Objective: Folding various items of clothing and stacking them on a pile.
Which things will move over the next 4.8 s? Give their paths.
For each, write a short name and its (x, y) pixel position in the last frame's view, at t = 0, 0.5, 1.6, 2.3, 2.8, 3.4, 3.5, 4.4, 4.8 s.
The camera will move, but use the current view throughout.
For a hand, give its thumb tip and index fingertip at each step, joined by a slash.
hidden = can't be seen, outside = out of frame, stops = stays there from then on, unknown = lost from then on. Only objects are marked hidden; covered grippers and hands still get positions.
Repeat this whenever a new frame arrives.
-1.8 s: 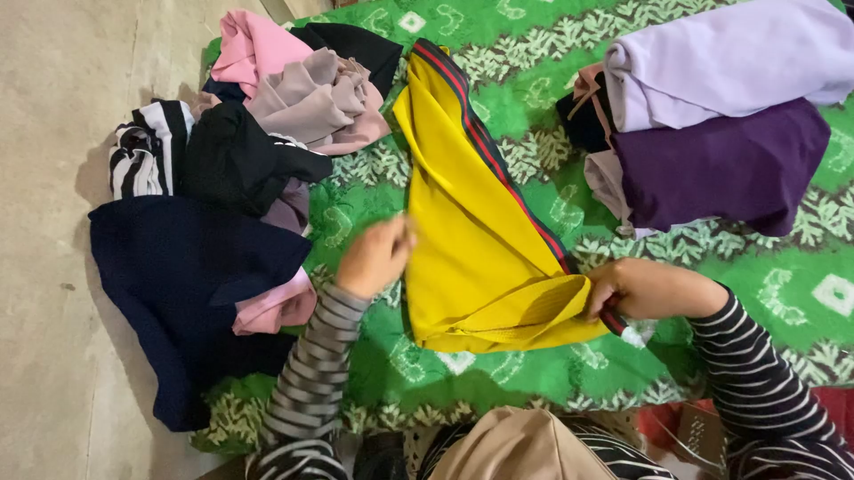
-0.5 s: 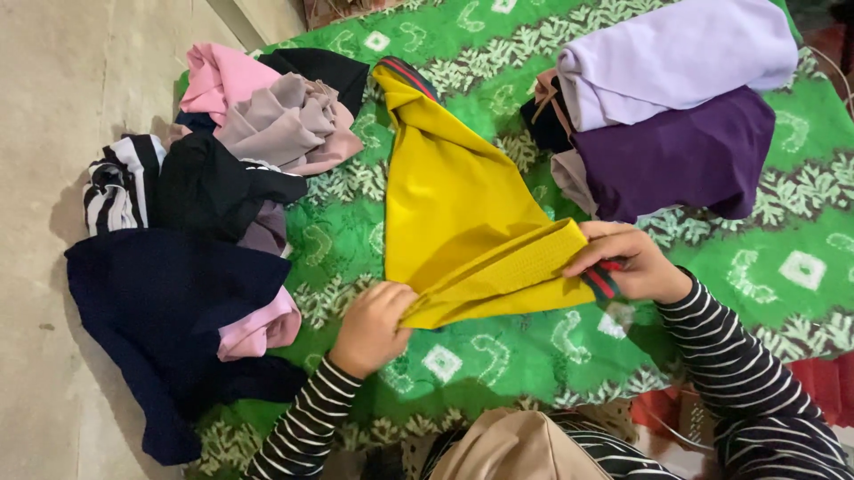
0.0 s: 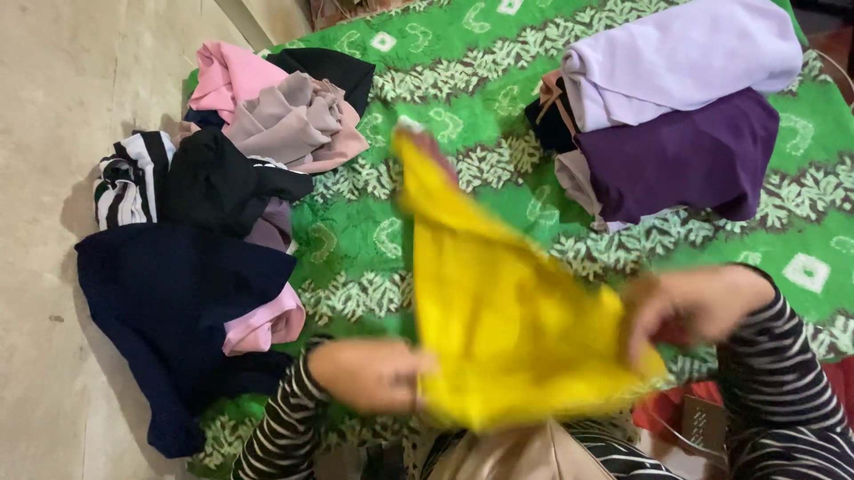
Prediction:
yellow garment with red and navy trim: (500, 320) (444, 168) (446, 154) (449, 212) (449, 219) (447, 219) stops
left hand: (437, 400)/(454, 400) (354, 155)/(343, 134) (447, 254)/(408, 214) (423, 339)/(430, 317) (409, 324)/(423, 300) (430, 300)/(403, 257) (414, 299)/(399, 257) (395, 296)/(389, 291) (354, 269)/(358, 268)
right hand: (661, 338)/(636, 372) (561, 134)/(528, 90) (459, 240)/(465, 235) (496, 316)/(468, 280) (479, 321)/(468, 315) (463, 341)/(434, 336) (462, 332)/(452, 325) (452, 304)/(455, 300) (468, 304)/(461, 305)

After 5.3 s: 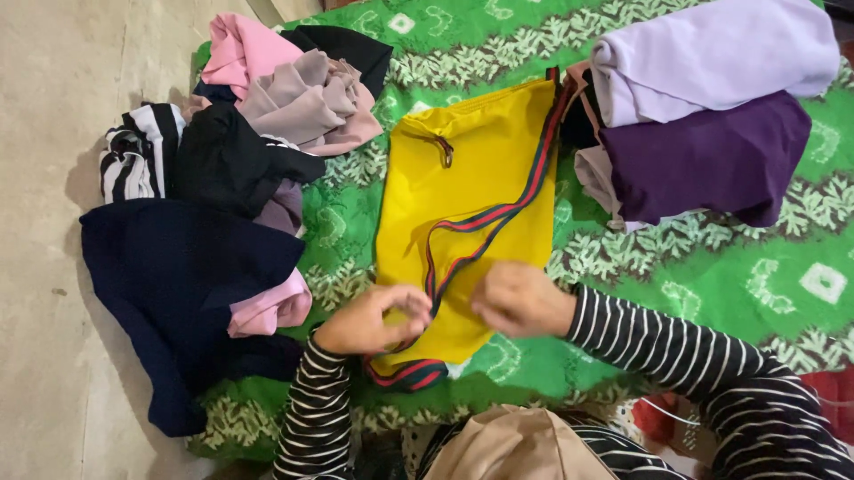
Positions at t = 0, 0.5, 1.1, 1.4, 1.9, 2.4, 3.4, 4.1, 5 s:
yellow garment with red and navy trim: (460, 227) (461, 229) (459, 237) (462, 239) (443, 201) (425, 215) (501, 288) (467, 215) (470, 226)
left hand: (424, 328)/(429, 307) (444, 210)/(446, 191) (425, 162)/(423, 105) (408, 140)/(416, 125) (375, 91)/(382, 81) (339, 188)/(357, 188) (396, 317)/(398, 306) (376, 161)/(382, 148) (400, 193)/(405, 177)
right hand: (474, 311)/(495, 310) (495, 237)/(485, 232) (490, 151)/(479, 119) (505, 138)/(503, 93) (546, 41)/(535, 31) (481, 242)/(477, 215) (622, 284)/(638, 280) (539, 150)/(535, 133) (533, 181)/(524, 160)

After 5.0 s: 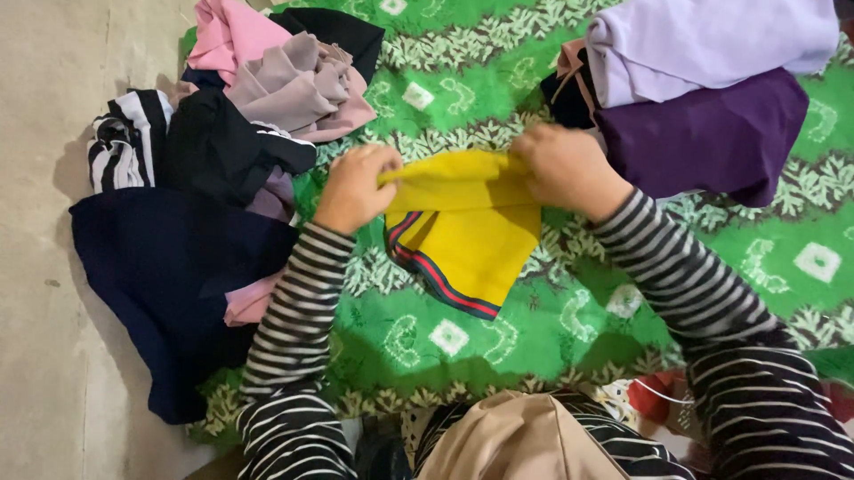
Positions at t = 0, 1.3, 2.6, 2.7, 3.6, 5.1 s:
yellow garment with red and navy trim: (467, 220) (503, 289) hidden hidden (738, 14) (738, 14)
left hand: (396, 186)/(400, 170) (467, 299)/(459, 268) (463, 241)/(458, 213) stops
right hand: (531, 174)/(522, 152) (484, 305)/(467, 236) unknown

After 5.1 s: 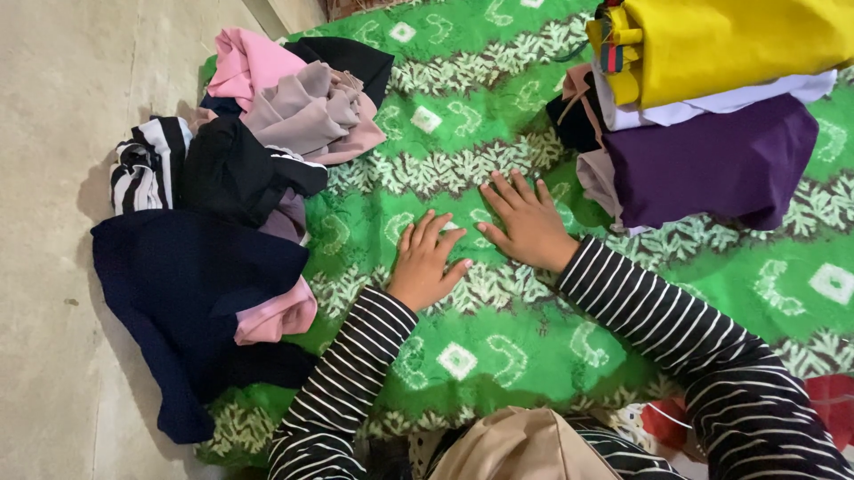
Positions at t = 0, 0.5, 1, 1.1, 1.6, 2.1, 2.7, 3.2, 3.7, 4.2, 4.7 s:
dusty pink garment with pleated ruffle: (362, 133) (362, 133) (362, 133) (362, 133) (362, 133) (362, 133) (362, 133) (350, 119) (430, 208) (502, 194) (439, 289)
taupe beige garment: (307, 111) (307, 111) (307, 111) (307, 111) (307, 111) (307, 111) (307, 111) (289, 93) (386, 116) stops
left hand: (468, 260)/(462, 232) (468, 261)/(461, 232) (468, 261)/(461, 231) (468, 262)/(460, 229) (470, 273)/(428, 214) (474, 276)/(440, 218) (385, 184)/(358, 164) (335, 157)/(323, 140) (499, 270)/(494, 247) (466, 246)/(481, 180) (414, 208)/(431, 220)
right hand: (478, 227)/(483, 188) (479, 227)/(484, 188) (478, 228)/(480, 188) (472, 234)/(469, 195) (482, 226)/(498, 181) (468, 255)/(456, 217) (472, 243)/(477, 198) (473, 244)/(478, 199) (486, 239)/(505, 179) (582, 195)/(556, 187) (506, 198)/(511, 212)

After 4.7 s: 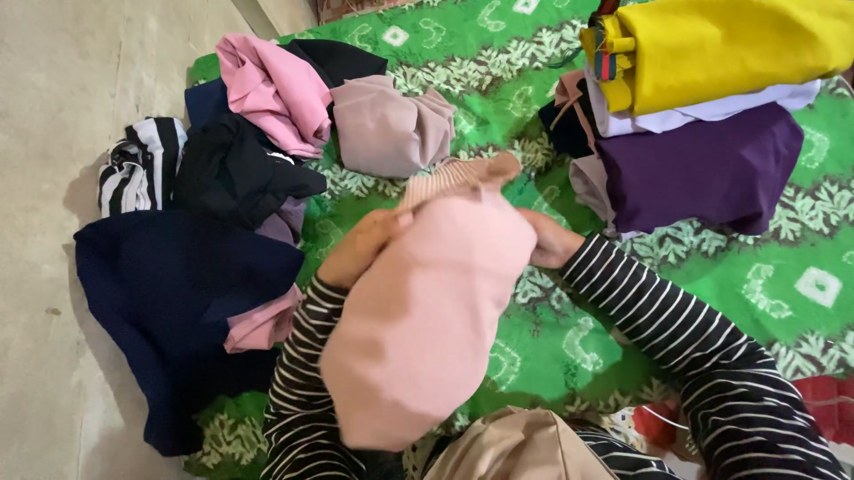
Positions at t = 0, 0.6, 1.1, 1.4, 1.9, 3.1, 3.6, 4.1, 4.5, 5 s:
dusty pink garment with pleated ruffle: (434, 293) (440, 276) (472, 270) (473, 271) (471, 238) (463, 254) (463, 252) (463, 252) (464, 251) (465, 244)
left hand: (408, 212)/(426, 224) (395, 187)/(410, 183) (439, 254)/(414, 189) (426, 255)/(434, 231) (387, 192)/(381, 155) (435, 231)/(435, 196) (454, 344)/(450, 288) (442, 339)/(447, 317) (443, 371)/(439, 325) (433, 331)/(437, 315)
right hand: (500, 202)/(504, 215) (473, 297)/(455, 242) (528, 327)/(540, 304) (510, 321)/(478, 255) (489, 359)/(491, 352) (517, 338)/(492, 299) (515, 336)/(489, 288) (513, 324)/(507, 313) (524, 346)/(477, 321) (491, 324)/(490, 308)

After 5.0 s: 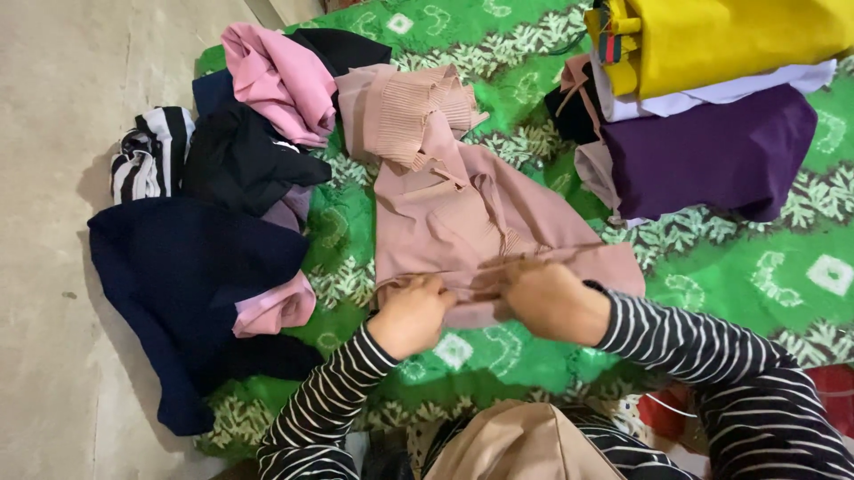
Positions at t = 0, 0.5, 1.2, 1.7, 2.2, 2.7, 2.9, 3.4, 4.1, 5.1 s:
dusty pink garment with pleated ruffle: (470, 233) (458, 218) (468, 259) (459, 254) (444, 251) (452, 243) (458, 223) (453, 236) (472, 224) (460, 236)
left hand: (439, 320)/(442, 304) (398, 261)/(405, 253) (405, 235)/(400, 208) (403, 218)/(395, 222) (359, 232)/(351, 207) (373, 221)/(375, 205) (379, 211)/(382, 195) (389, 227)/(382, 223) (456, 353)/(444, 273) (374, 261)/(372, 252)
right hand: (496, 312)/(495, 297) (559, 227)/(533, 224) (496, 186)/(499, 163) (474, 113)/(485, 69) (395, 116)/(397, 73) (478, 97)/(466, 89) (472, 56)/(467, 32) (466, 210)/(472, 221) (534, 306)/(491, 265) (560, 196)/(546, 183)

